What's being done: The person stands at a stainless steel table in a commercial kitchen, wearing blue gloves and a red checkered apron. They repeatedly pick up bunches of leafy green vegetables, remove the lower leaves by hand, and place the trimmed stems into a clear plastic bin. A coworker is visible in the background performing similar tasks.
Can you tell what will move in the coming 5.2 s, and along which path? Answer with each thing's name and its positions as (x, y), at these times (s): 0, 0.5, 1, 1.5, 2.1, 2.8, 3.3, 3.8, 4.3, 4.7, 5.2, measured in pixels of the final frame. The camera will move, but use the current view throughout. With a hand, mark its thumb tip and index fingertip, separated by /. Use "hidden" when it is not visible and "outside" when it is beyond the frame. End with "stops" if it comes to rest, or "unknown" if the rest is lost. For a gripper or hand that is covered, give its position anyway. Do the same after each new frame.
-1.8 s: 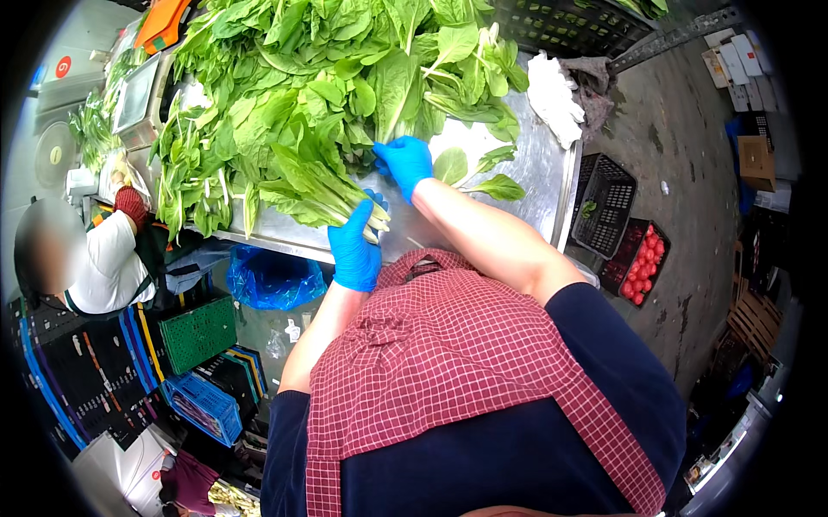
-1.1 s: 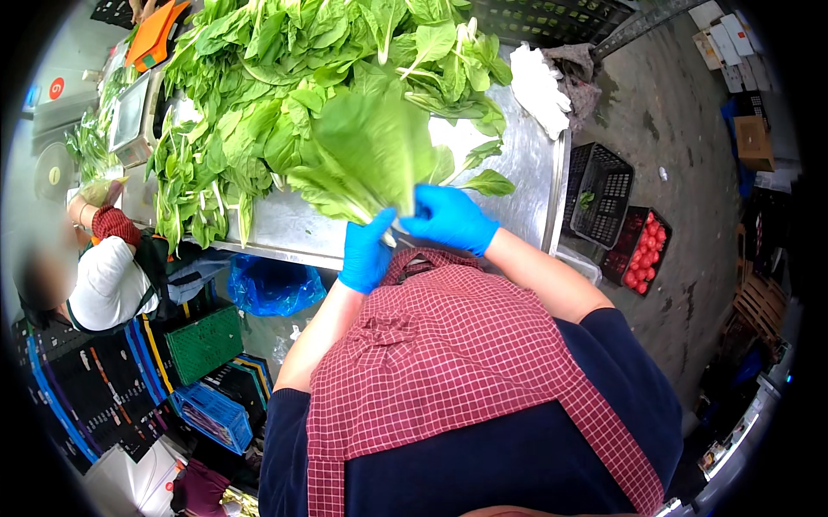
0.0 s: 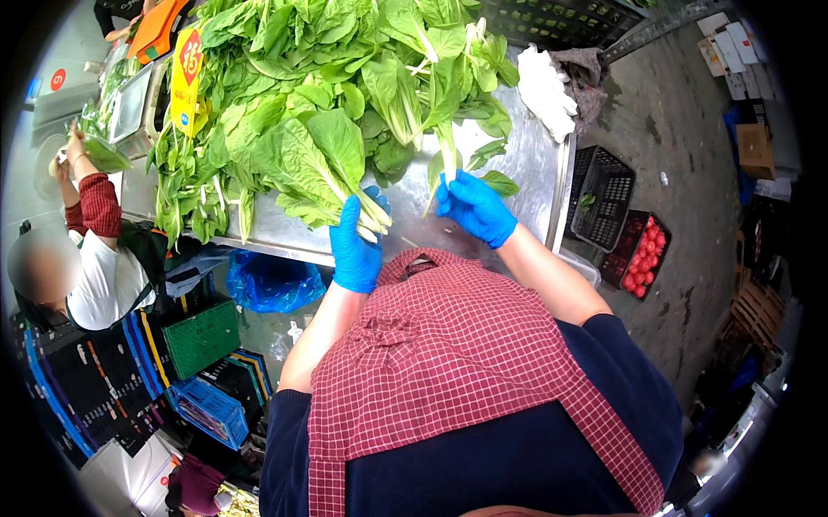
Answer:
bunch of leafy greens: (321, 171) (328, 172) (358, 176) (326, 161) (315, 165) (317, 158) (341, 162) (338, 160) (339, 158) (324, 157) (314, 149)
slender bok choy plant: (445, 110) (436, 145) (414, 176) hidden hidden hidden hidden hidden hidden hidden hidden
leafy bok choy plant: (396, 101) (396, 101) (396, 101) (396, 101) (432, 130) (397, 129) (377, 155) (376, 156) (369, 144) (355, 148) hidden
left hand: (351, 202)/(352, 187) (357, 206)/(360, 189) (398, 226)/(390, 201) (364, 209)/(365, 195) (356, 209)/(351, 192) (358, 192)/(365, 187) (388, 203)/(382, 187) (379, 199)/(375, 182) (386, 202)/(388, 185) (380, 199)/(368, 182) (358, 196)/(349, 179)
right hand: (454, 183)/(444, 179) (438, 203)/(439, 197) (404, 244)/(416, 225) (429, 203)/(425, 197) (474, 155)/(474, 142) (420, 186)/(417, 172) (398, 219)/(403, 195) (404, 215)/(409, 203) (404, 220)/(401, 200) (415, 213)/(403, 201) (446, 135)/(455, 126)

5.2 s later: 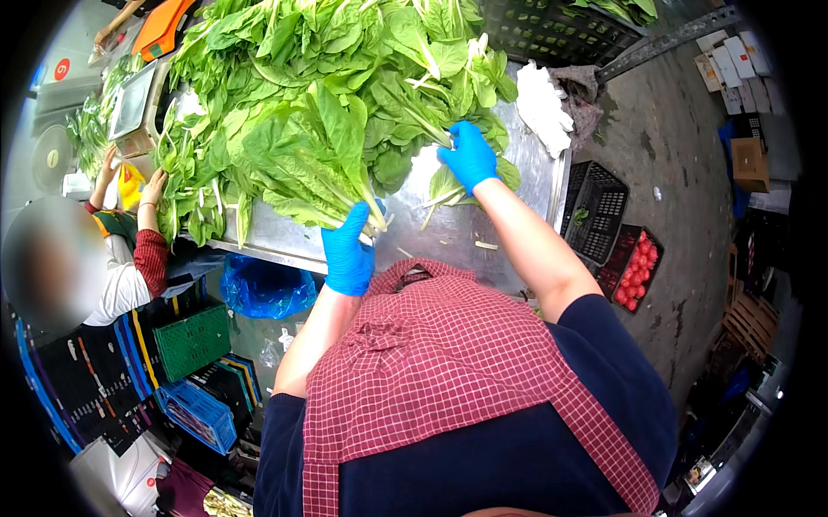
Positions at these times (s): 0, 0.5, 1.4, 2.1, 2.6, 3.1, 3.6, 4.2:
bunch of leafy greens: (314, 158) (332, 160) (348, 159) (352, 164) (340, 159) (333, 161) (347, 158) (351, 158)
white-stemmed bok choy plant: (417, 114) (426, 129) (387, 153) (397, 153) hidden hidden hidden hidden
left hand: (356, 206)/(348, 189) (369, 205)/(369, 189) (366, 215)/(373, 193) (368, 220)/(379, 203) (359, 212)/(377, 192) (352, 206)/(373, 190) (374, 213)/(376, 188) (372, 218)/(382, 199)
right hand: (443, 148)/(452, 140) (428, 193)/(424, 194) (406, 219)/(401, 216) (401, 217)/(409, 224) (408, 221)/(404, 225) (397, 234)/(397, 225) (415, 216)/(409, 209) (407, 218)/(415, 208)

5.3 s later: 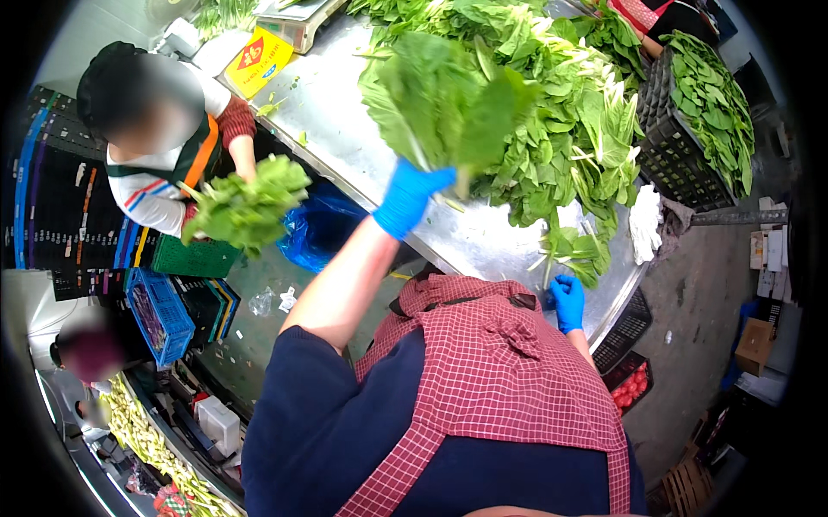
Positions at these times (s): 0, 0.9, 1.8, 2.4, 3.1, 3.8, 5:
bunch of leafy greens: (440, 110) (364, 96) (361, 59) (361, 59) (361, 59) (361, 59) hidden
large heap of leafy greens: (491, 119) (491, 119) (471, 115) (453, 98) (454, 97) (462, 105) (524, 104)
left hand: (448, 169)/(449, 161) (354, 136)/(317, 113) (432, 132)/(423, 76) (433, 123)/(428, 75) (428, 124)/(435, 67) (437, 125)/(434, 70) (501, 71)/(514, 51)
right hand: (552, 284)/(556, 280) (541, 293)/(549, 287) (490, 176)/(516, 124) (463, 138)/(462, 86) (471, 120)/(473, 74) (485, 112)/(483, 73) (572, 78)/(564, 68)

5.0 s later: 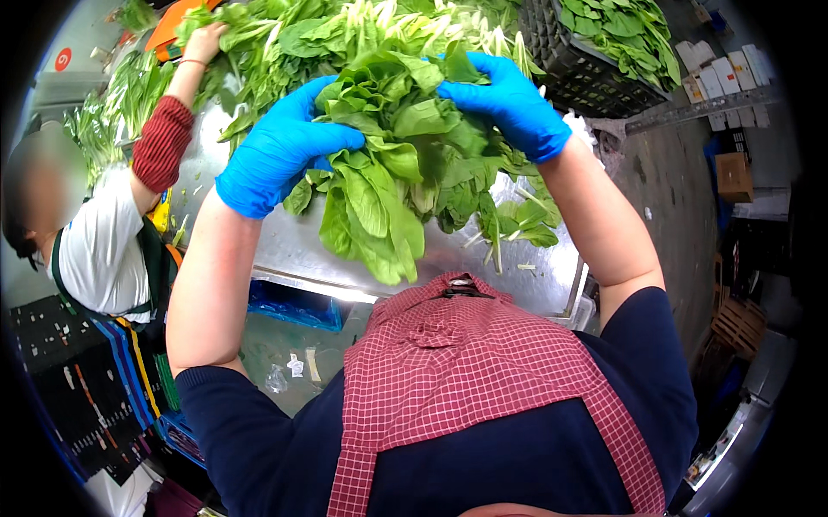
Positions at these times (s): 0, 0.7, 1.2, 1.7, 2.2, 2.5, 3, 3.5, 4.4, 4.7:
large heap of leafy greens: (401, 142) (459, 158) stops
small bok choy plant: hidden (424, 199) (406, 199) (385, 221) (416, 202) (432, 223) (463, 220) (445, 231) (461, 144) (451, 140)
long green leaf: hidden hidden hidden hidden hidden hidden hidden (489, 205) (551, 241) (551, 241)
left hand: (355, 135)/(362, 87) (362, 90)/(357, 76) (432, 258)/(434, 242) (442, 247)/(444, 237) (447, 237)/(453, 224) (460, 251)/(468, 226) (463, 257)/(480, 230) (471, 275)/(487, 262) (422, 149)/(439, 124) (405, 140)/(421, 120)
right hand: (443, 91)/(430, 73) (521, 70)/(531, 56) (444, 217)/(447, 196) (444, 266)/(450, 248) (441, 265)/(436, 254) (438, 270)/(443, 261) (451, 271)/(458, 265) (467, 282)/(466, 271) (504, 244)/(492, 246) (502, 202)/(510, 192)

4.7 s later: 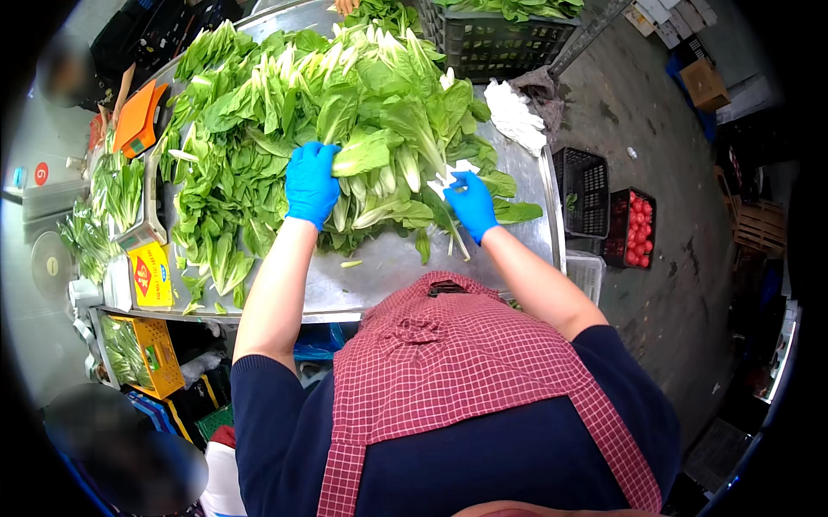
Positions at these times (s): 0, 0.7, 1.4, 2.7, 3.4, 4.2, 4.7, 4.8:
bunch of leafy greens: hidden (314, 207) (365, 192) (373, 160) (373, 171) stops
large bok choy plant: (417, 129) (409, 140) (425, 178) hidden hidden hidden hidden hidden
left hand: (328, 169)/(335, 146) (343, 214)/(342, 200) (384, 219)/(385, 206) (397, 199)/(412, 208) (401, 207)/(414, 207) (407, 215)/(420, 213) stops
right hand: (445, 191)/(452, 179) (426, 197)/(430, 198) (405, 242)/(414, 233) (418, 228)/(422, 222) (406, 234)/(410, 225) (406, 232)/(412, 223) (410, 232)/(416, 226) (414, 232)/(417, 227)

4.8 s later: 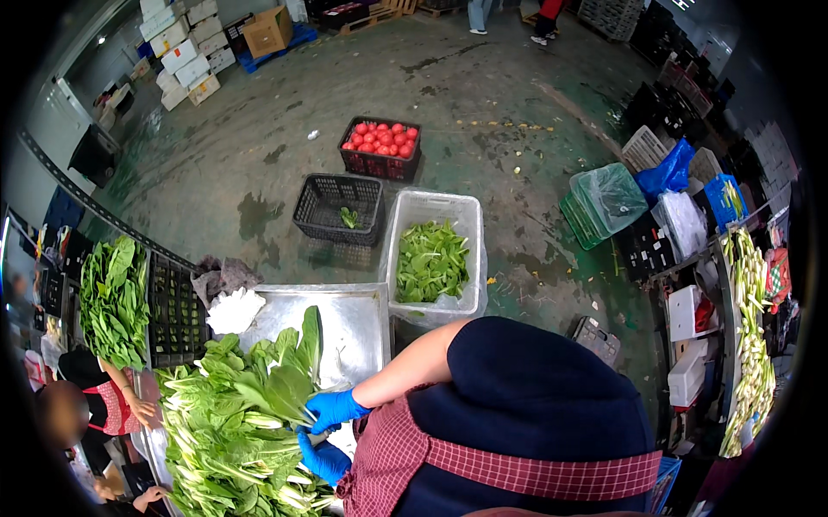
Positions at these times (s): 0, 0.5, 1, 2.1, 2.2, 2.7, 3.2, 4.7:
bunch of leafy greens: (263, 450) (275, 463) (267, 437) (261, 436) (259, 428) (259, 448) (293, 513) (263, 460)
left hand: (298, 438)/(300, 423) (304, 437)/(311, 426) (304, 424)/(311, 416) (297, 409)/(306, 398) (297, 410)/(306, 399) (290, 433)/(295, 419) (294, 486)/(284, 476) (292, 448)/(298, 435)
right hand: (311, 436)/(312, 427) (313, 420)/(320, 416) (310, 421)/(313, 418) (329, 436)/(322, 426) (329, 434)/(322, 427) (327, 428)/(326, 425) (317, 387)/(302, 381) (309, 438)/(302, 431)

